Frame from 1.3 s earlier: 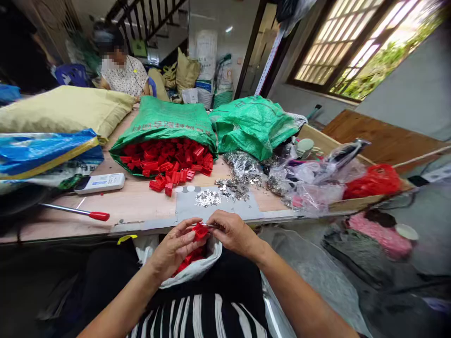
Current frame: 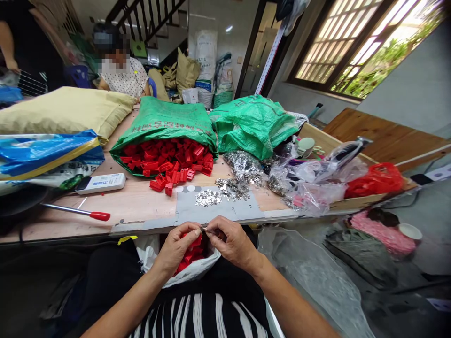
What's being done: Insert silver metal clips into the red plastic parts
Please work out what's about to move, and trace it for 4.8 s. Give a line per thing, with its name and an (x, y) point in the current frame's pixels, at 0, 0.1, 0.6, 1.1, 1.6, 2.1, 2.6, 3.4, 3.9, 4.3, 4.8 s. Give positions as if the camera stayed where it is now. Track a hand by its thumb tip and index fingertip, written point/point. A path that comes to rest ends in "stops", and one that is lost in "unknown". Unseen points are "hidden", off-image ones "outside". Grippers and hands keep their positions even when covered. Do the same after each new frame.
red plastic part: (198, 237) (198, 237) (194, 232) (194, 237) (194, 235) (195, 239) (197, 237) (200, 243) (189, 228) (183, 222) (185, 226)
small yellow-handled pick tool: (211, 231) (213, 231) (213, 232) (212, 234) (222, 227) (215, 230) (215, 225) (215, 234) (217, 207) (212, 203) (213, 202)
left hand: (201, 231)/(202, 234) (200, 228)/(202, 231) (200, 238)/(200, 221) (201, 240)/(202, 227) (199, 239)/(199, 227) (200, 242)/(202, 230) (201, 241)/(201, 229) (205, 249)/(207, 235) (194, 234)/(191, 222) (180, 219)/(179, 216) (182, 222)/(181, 219)
right hand: (211, 234)/(208, 235) (212, 233)/(209, 234) (209, 235)/(206, 236) (208, 237)/(202, 236) (210, 229)/(207, 230) (201, 235)/(209, 233) (205, 230)/(210, 230) (207, 244)/(210, 235) (210, 210)/(210, 210) (209, 203)/(209, 204) (211, 203)/(209, 202)

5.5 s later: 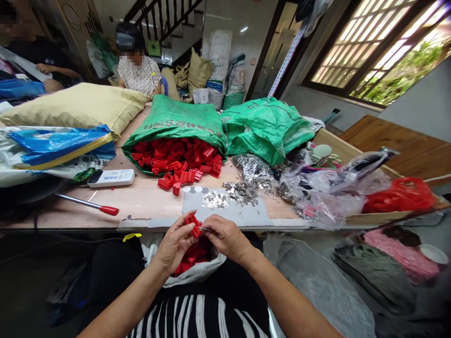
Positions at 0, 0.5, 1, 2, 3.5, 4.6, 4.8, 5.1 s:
small yellow-handled pick tool: (211, 232) (216, 228) (213, 222) (205, 222) (211, 230) (244, 202) (243, 203) (246, 207)
left hand: (194, 224)/(195, 210) (197, 226)/(197, 210) (198, 223)/(200, 208) (196, 223)/(200, 212) (190, 219)/(196, 220) (182, 200)/(177, 187) (181, 193)/(178, 180) (181, 195)/(181, 186)
right hand: (205, 232)/(198, 232) (208, 232)/(206, 227) (209, 225)/(204, 222) (205, 224)/(201, 223) (204, 232)/(197, 221) (241, 202)/(239, 201) (241, 202)/(239, 202) (238, 204)/(237, 205)

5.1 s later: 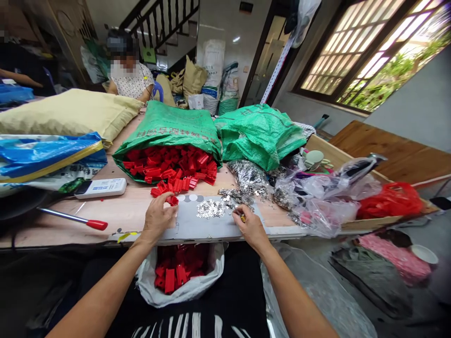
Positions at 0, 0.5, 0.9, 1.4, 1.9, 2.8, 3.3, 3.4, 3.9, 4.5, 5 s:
red plastic part: (173, 200) (185, 227) (192, 249) (191, 254) (191, 256) (196, 262) (197, 245) (198, 243) (199, 258) (199, 255) (190, 237)
small yellow-handled pick tool: (242, 216) (214, 229) (212, 236) (212, 246) (212, 247) (212, 242) (218, 236) (219, 237) (218, 248) (218, 247) (229, 213)
left hand: (175, 205)/(175, 195) (186, 230)/(186, 212) (189, 235)/(198, 243) (190, 237)/(191, 248) (192, 238)/(194, 248) (199, 241)/(199, 247) (201, 253)/(202, 236) (201, 253)/(203, 235) (202, 264)/(207, 250) (198, 260)/(199, 247) (190, 243)/(193, 227)
right hand: (234, 213)/(233, 213) (202, 228)/(202, 228) (201, 236)/(200, 234) (201, 244)/(197, 245) (201, 247)/(195, 248) (200, 248)/(207, 247) (206, 236)/(211, 237) (206, 237)/(212, 238) (206, 256)/(210, 248) (209, 258)/(210, 247) (225, 213)/(223, 213)

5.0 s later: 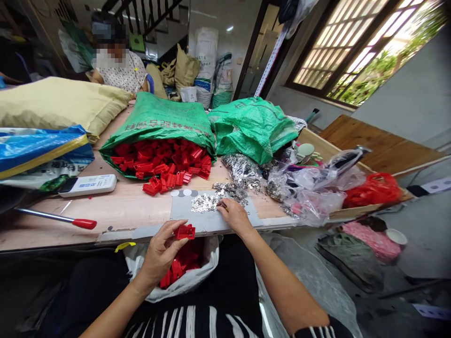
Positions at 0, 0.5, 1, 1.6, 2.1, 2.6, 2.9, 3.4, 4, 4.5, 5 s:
red plastic part: (185, 232) (184, 230) (185, 228) (187, 229) (184, 221) (184, 221) (184, 221) (183, 231) (186, 235) (189, 237) hidden
small yellow-handled pick tool: (224, 207) (223, 209) (206, 233) (208, 225) (205, 228) (198, 224) (195, 224) (204, 234) (203, 236) (204, 234) (234, 215)
left hand: (185, 238)/(188, 222) (186, 234)/(182, 221) (185, 229)/(186, 213) (189, 233)/(188, 217) (186, 227)/(190, 214) (187, 227)/(190, 215) (187, 227)/(190, 215) (184, 227)/(182, 229) (182, 228)/(187, 228) (185, 228)/(187, 230) (185, 234)/(185, 233)
right hand: (220, 207)/(218, 206) (215, 210)/(214, 209) (197, 235)/(193, 237) (203, 228)/(196, 224) (199, 229)/(194, 229) (197, 227)/(193, 228) (195, 226)/(192, 227) (198, 238)/(191, 223) (197, 239)/(187, 229) (201, 232)/(190, 232) (227, 213)/(225, 210)

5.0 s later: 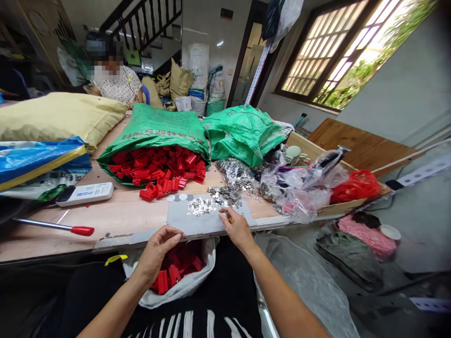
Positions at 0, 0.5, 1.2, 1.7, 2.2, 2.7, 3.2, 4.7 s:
red plastic part: hidden hidden (161, 206) (157, 211) (181, 242) (178, 236) (185, 238) (191, 254)
red plastic part: hidden hidden (157, 199) (151, 208) (145, 214) stops
small yellow-handled pick tool: (228, 216) (233, 205) (236, 208) (237, 209) (222, 224) (214, 231) (212, 236) (207, 243)
silver metal clip: hidden hidden hidden hidden (209, 218) (200, 227) (197, 231) hidden
left hand: (181, 235)/(180, 234) (160, 200)/(156, 189) (162, 208)/(159, 207) (161, 209)/(158, 209) (186, 234)/(183, 232) (187, 237)/(183, 222) (191, 243)/(188, 229) (198, 256)/(201, 243)
right hand: (221, 215)/(219, 212) (230, 206)/(228, 205) (231, 205)/(231, 206) (231, 206)/(230, 207) (212, 220)/(213, 220) (203, 229)/(204, 230) (202, 234)/(201, 234) (197, 249)/(203, 244)

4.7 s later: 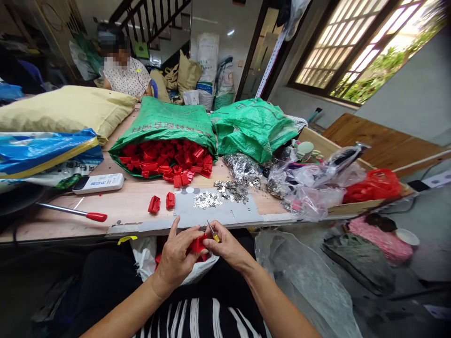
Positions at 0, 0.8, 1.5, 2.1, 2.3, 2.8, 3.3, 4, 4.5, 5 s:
red plastic part: (199, 245) (198, 237) (191, 232) (193, 233) (193, 232) (192, 227) (194, 228) (195, 229) (196, 227) (199, 231)
small yellow-handled pick tool: (214, 236) (223, 222) (227, 200) (211, 224) (210, 224) (215, 225) (213, 235) (211, 239) (215, 232) (218, 229)
left hand: (205, 248)/(208, 235) (203, 243)/(202, 230) (196, 235)/(195, 224) (199, 236)/(197, 225) (199, 235)/(197, 224) (200, 232)/(197, 224) (197, 229)/(198, 215) (197, 230)/(200, 216) (197, 232)/(199, 212) (203, 239)/(201, 220)
right hand: (204, 241)/(210, 236) (211, 225)/(212, 222) (224, 202)/(222, 201) (197, 224)/(202, 223) (198, 225)/(202, 223) (204, 224)/(206, 226) (203, 237)/(200, 238) (203, 239)/(199, 241) (205, 235)/(205, 234) (203, 234)/(211, 232)

